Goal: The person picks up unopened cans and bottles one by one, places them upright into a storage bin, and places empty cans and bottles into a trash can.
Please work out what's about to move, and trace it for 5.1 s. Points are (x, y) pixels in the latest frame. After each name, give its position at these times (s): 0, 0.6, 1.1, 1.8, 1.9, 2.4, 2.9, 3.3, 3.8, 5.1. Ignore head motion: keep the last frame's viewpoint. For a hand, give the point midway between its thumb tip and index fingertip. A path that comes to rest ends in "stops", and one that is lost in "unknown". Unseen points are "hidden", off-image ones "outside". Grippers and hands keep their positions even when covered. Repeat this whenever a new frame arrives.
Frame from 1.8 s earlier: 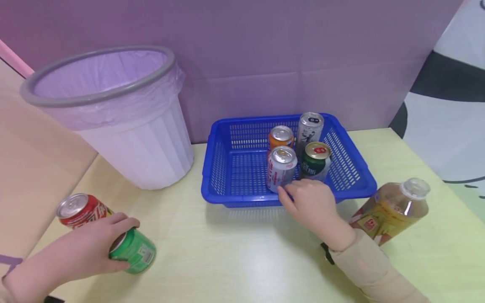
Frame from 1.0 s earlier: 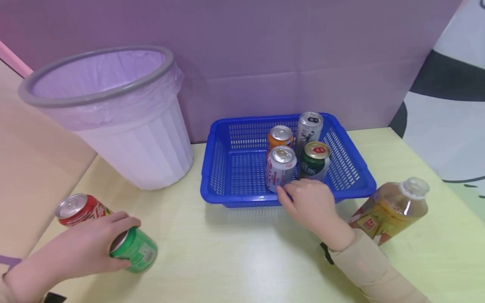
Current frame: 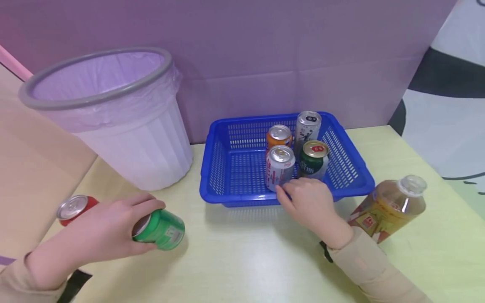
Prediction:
bright green soda can: (160, 229) (176, 198) (190, 184) (215, 172) (217, 173) (233, 177) (236, 179) (237, 165) (240, 145) (253, 133)
left hand: (161, 228) (177, 197) (189, 183) (215, 173) (217, 174) (234, 177) (238, 179) (238, 164) (242, 142) (255, 130)

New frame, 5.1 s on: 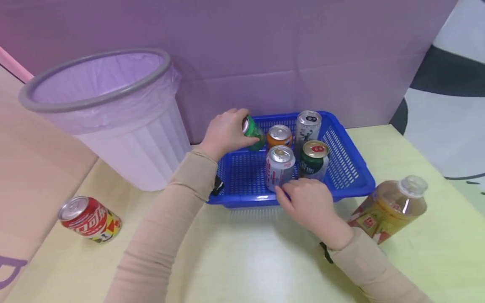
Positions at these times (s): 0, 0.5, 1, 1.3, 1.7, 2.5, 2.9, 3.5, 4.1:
bright green soda can: (253, 133) (249, 145) (245, 150) stops
left hand: (255, 131) (254, 142) (252, 146) (252, 147) (253, 144) stops

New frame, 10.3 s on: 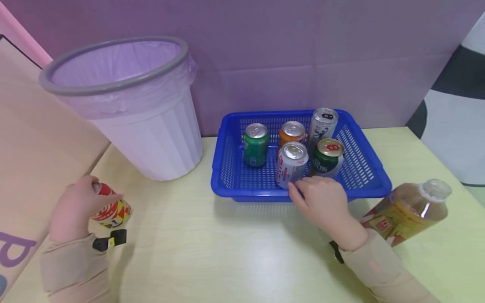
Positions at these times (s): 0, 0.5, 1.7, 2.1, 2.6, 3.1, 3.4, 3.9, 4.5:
red Coca-Cola can: (106, 206) (107, 205) (114, 198) (120, 186) (128, 182) (140, 178) (149, 178) (159, 174) (180, 164)
left hand: (110, 188) (109, 192) (115, 185) (118, 174) (127, 169) (140, 167) (149, 166) (159, 164) (176, 152)

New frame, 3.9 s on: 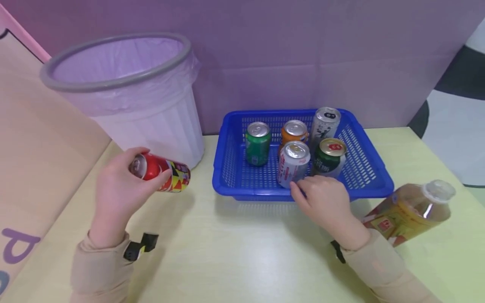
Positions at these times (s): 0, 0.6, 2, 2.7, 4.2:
red Coca-Cola can: (162, 173) (180, 163) (250, 168) (252, 168) (258, 167)
left hand: (160, 162) (177, 151) (253, 161) (258, 166) (267, 164)

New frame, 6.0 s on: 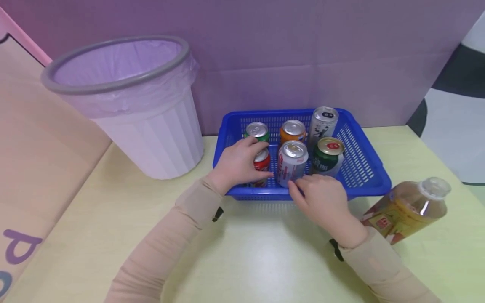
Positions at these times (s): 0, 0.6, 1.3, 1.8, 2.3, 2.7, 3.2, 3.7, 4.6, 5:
left hand: (271, 160) (266, 158) (258, 165) (254, 170) (248, 186) (241, 189) (212, 172) (169, 123) (112, 88) (114, 91)

